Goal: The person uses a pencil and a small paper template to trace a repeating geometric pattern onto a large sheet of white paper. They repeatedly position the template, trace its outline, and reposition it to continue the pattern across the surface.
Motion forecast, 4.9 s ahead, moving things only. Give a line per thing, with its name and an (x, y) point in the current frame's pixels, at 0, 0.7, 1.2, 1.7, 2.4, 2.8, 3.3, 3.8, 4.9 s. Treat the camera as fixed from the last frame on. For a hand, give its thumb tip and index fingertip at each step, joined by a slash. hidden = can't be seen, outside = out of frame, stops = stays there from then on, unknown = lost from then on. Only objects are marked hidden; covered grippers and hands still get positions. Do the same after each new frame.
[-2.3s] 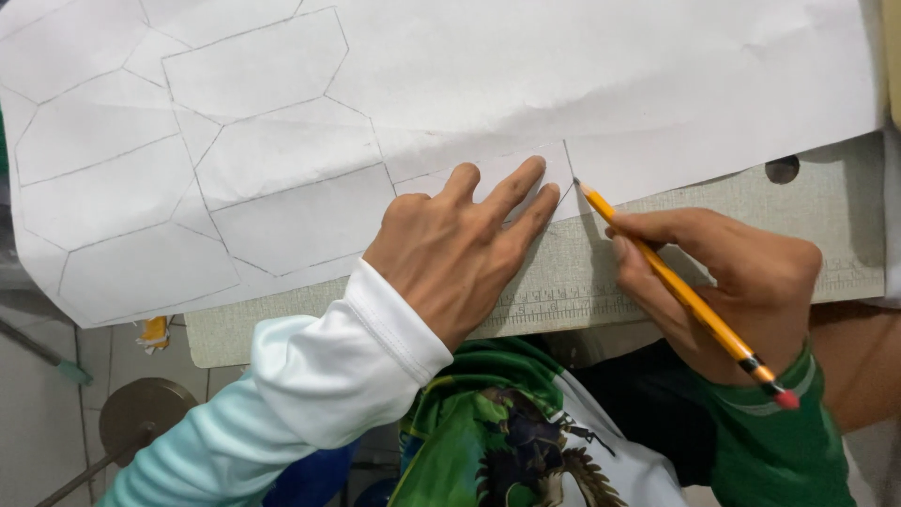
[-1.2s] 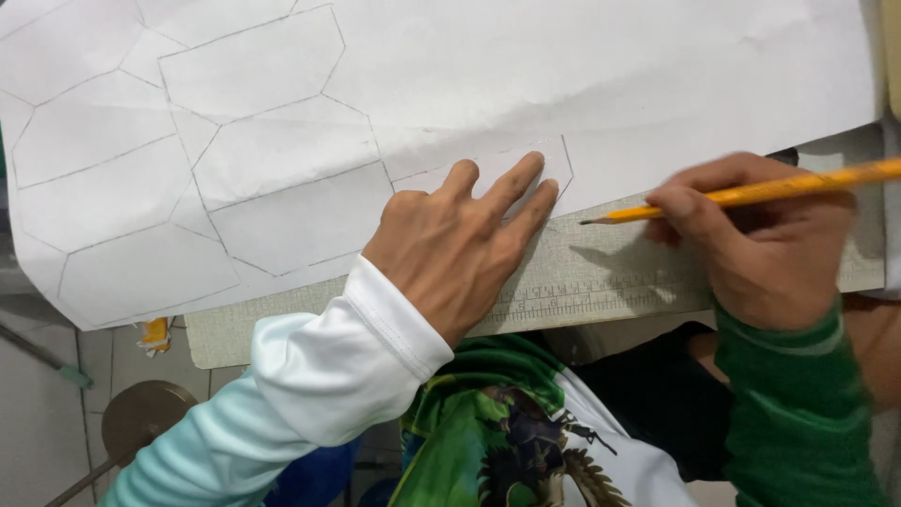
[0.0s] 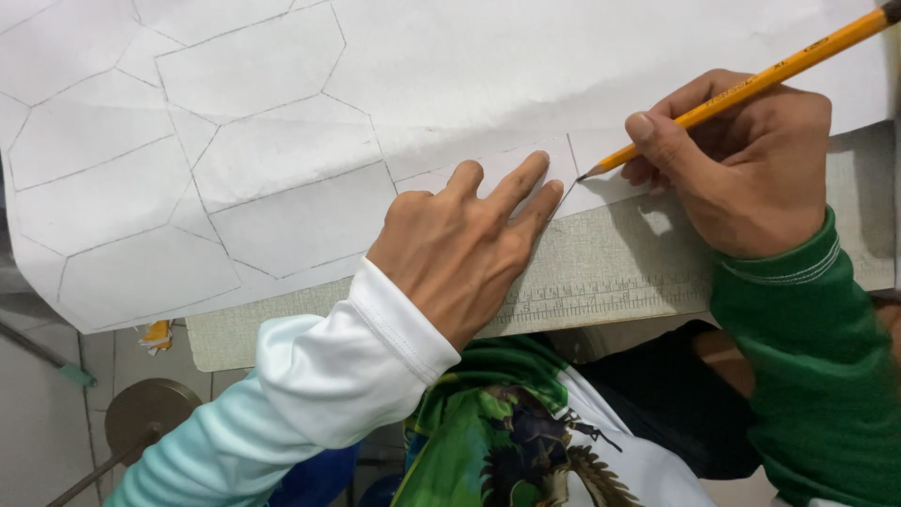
yellow pencil with red eraser: (746, 90) (727, 124) (760, 119) (575, 167) (587, 163) (587, 164) (589, 161) (725, 21) (521, 103)
left hand: (505, 209)/(539, 179) (508, 207)/(533, 184) (505, 208)/(534, 180) (505, 211)/(539, 182) (554, 256)/(543, 196) (590, 277)/(539, 210) (584, 274)/(554, 183) (580, 278)/(548, 190) (577, 277)/(550, 199)
right hand: (627, 116)/(642, 134) (598, 162)/(613, 174) (668, 103)/(685, 124) (561, 160)/(544, 138) (563, 159)/(544, 141) (558, 169)/(543, 140) (572, 170)/(543, 139) outside (443, 137)/(429, 135)

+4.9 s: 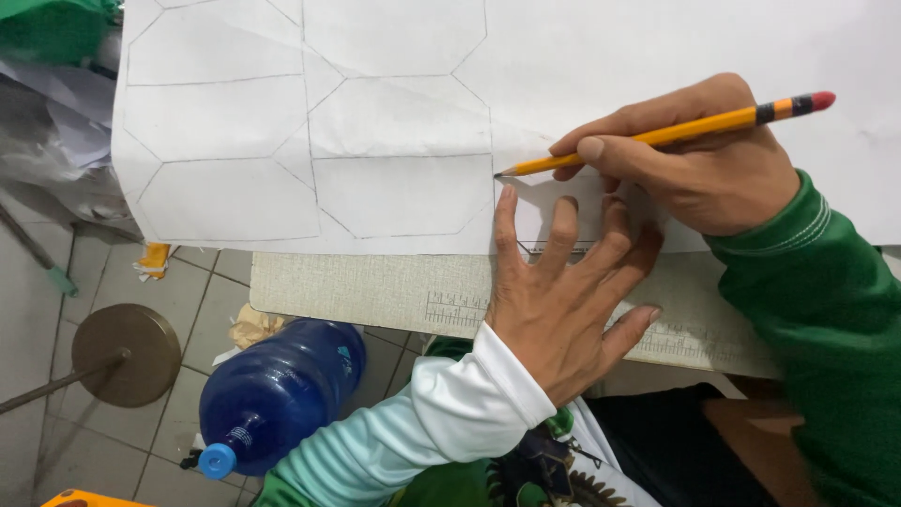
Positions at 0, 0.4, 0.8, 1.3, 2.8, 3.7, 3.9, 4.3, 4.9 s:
yellow pencil with red eraser: (667, 137) (730, 136) (834, 162) (844, 165) (652, 206) (525, 264) (493, 253) (311, 256) (415, 247)
left hand: (654, 313)/(649, 233) (657, 311)/(657, 219) (654, 311)/(652, 221) (656, 312)/(656, 221) (640, 321)/(604, 244) (537, 208)/(527, 219) (530, 211)/(528, 201) (445, 226)/(450, 219) (488, 254)/(511, 254)
right hand: (580, 148)/(558, 142) (629, 150)/(611, 140) (751, 156)/(717, 156) (766, 156)/(731, 157) (606, 216)/(591, 182) (614, 224)/(564, 216) (625, 221)/(548, 221) (580, 233)/(530, 227) (622, 222)/(532, 228)

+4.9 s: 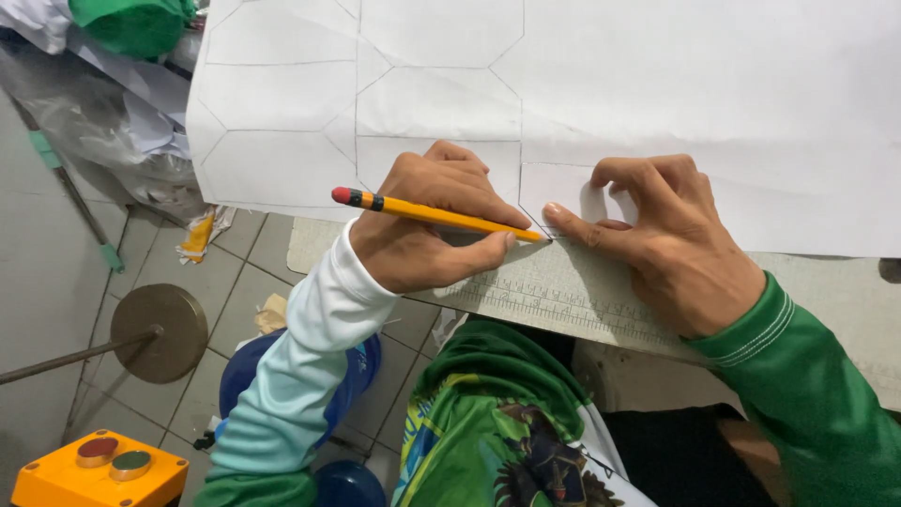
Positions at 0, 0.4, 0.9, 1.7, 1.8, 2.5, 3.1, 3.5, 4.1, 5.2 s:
yellow pencil with red eraser: (442, 217) (441, 207) (438, 185) (407, 153) (405, 155) (417, 213) (403, 194) (407, 191) (411, 188) (508, 91)
small white paper template: (594, 201) (594, 201) (594, 201) (594, 201) (594, 201) (607, 196) (754, 172) (637, 186) (626, 121) (604, 137)
left hand: (510, 230)/(531, 230) (507, 225)/(531, 223) (517, 212)/(522, 212) (489, 182)/(495, 183) (486, 181)/(494, 180) (486, 181)/(489, 163) (475, 167)/(479, 148) (478, 164)/(483, 147) (482, 161)/(488, 144) (534, 144)/(550, 34)
right hand: (644, 217)/(554, 213) (631, 216)/(552, 212) (632, 212)/(551, 213) (628, 211)/(553, 210) (622, 214)/(553, 210) (625, 224)/(569, 199) (726, 182)/(739, 132) (641, 194)/(626, 136) (609, 125)/(664, 111) (615, 134)/(609, 92)

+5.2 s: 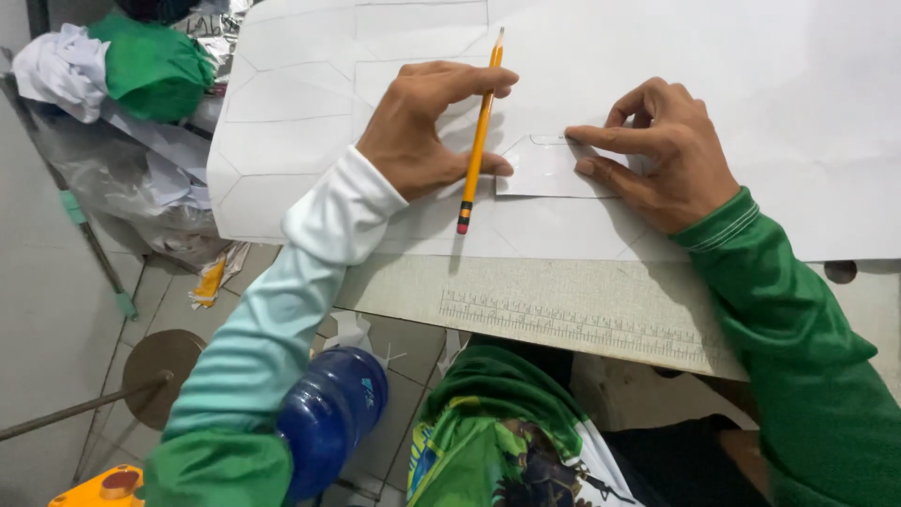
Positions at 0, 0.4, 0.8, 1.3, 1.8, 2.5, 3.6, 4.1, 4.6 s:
yellow pencil with red eraser: (481, 132) (476, 132) (478, 130) (479, 130) (480, 125) (478, 126) (584, 160) (592, 183) (692, 169)
small white paper template: (569, 166) (564, 160) (564, 159) (564, 159) (566, 158) (565, 159) (602, 166) (584, 171) (604, 161)
left hand: (508, 176)/(511, 85) (504, 172)/(505, 84) (501, 174)/(503, 83) (501, 173)/(505, 83) (501, 175)/(505, 87) (500, 172)/(505, 85) (562, 165)/(623, 123) (579, 166)/(624, 155) (580, 175)/(601, 174)
right hand: (580, 163)/(570, 129) (587, 160)/(580, 120) (595, 169)/(587, 138) (594, 168)/(586, 139) (597, 166)/(586, 141) (597, 167)/(585, 139) (625, 143)/(617, 129) (604, 151)/(601, 120) (665, 166)/(663, 153)

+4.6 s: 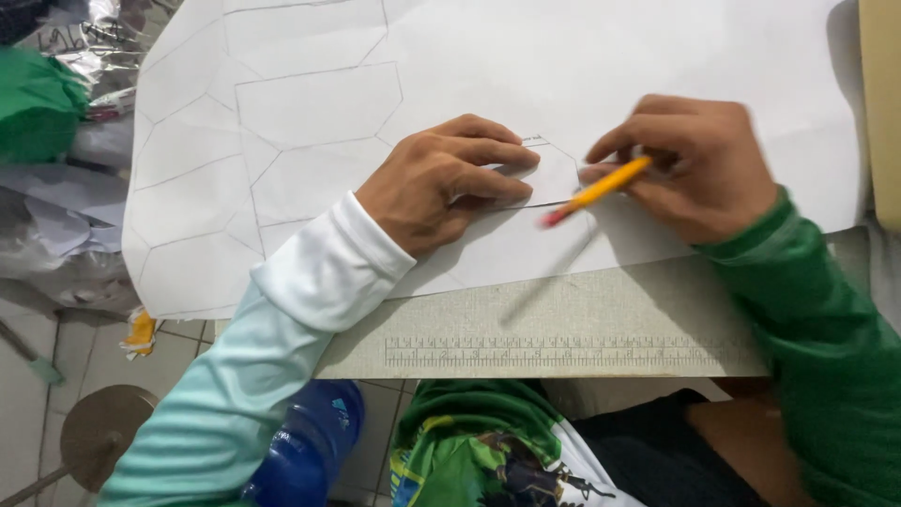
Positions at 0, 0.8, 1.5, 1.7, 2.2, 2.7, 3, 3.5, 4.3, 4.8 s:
yellow pencil with red eraser: (626, 173) (625, 177) (637, 178) (635, 177) (647, 180) (647, 178) (649, 179) (651, 180) (647, 178) (638, 179)
small white paper template: (535, 176) (536, 173) (508, 176) (503, 176) (510, 178) (509, 176) (510, 176) (510, 176) (508, 178) (514, 174)
left hand: (511, 195)/(533, 193) (517, 187)/(527, 178) (459, 172)/(452, 159) (450, 209)/(446, 175) (449, 209)/(444, 191) (443, 205)/(437, 192) (442, 204)/(439, 189) (441, 203)/(438, 191) (439, 186)/(472, 153) (407, 174)/(476, 143)
right hand: (599, 173)/(594, 159) (568, 187)/(584, 173) (579, 187)/(588, 173) (577, 186)/(588, 174) (587, 183)/(594, 177) (586, 179)/(593, 177) (586, 182)/(594, 176) (586, 181)/(597, 177) (584, 184)/(594, 176) (576, 188)/(587, 174)

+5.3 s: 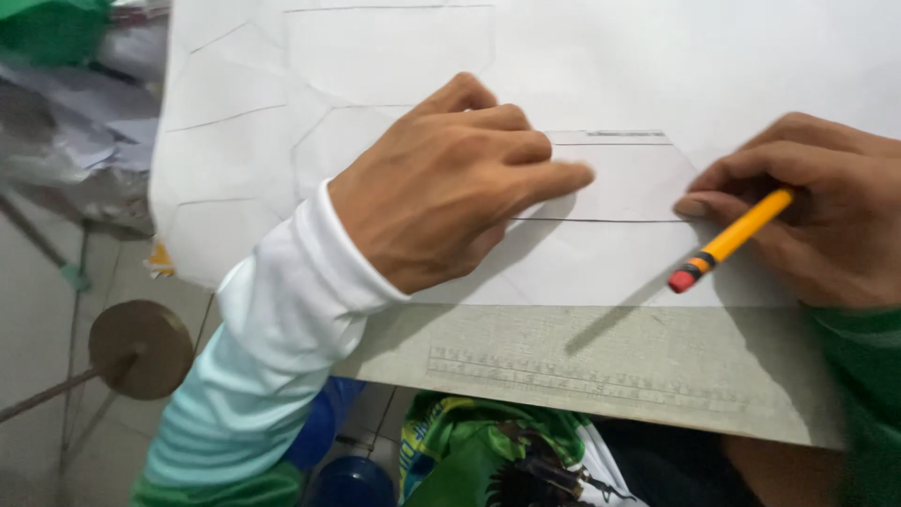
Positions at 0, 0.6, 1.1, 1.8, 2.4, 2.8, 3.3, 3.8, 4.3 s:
yellow pencil with red eraser: (763, 213) (734, 217) (727, 220) (843, 332) (806, 336) (853, 403) (820, 332) (888, 250) (866, 220)
small white paper template: (608, 177) (627, 177) (612, 174) (623, 173) stops
left hand: (522, 182)/(579, 174) (546, 198)/(613, 199) (603, 213)/(668, 212) (612, 217)/(671, 209) (617, 223)/(675, 208) stops
right hand: (681, 200)/(701, 184) (670, 202)/(698, 188) (686, 204)/(703, 183) (770, 245)/(765, 195) (737, 252)/(739, 209) (770, 317)/(768, 257) (742, 253)/(738, 211) (766, 198)/(757, 153) (741, 191)/(715, 144)

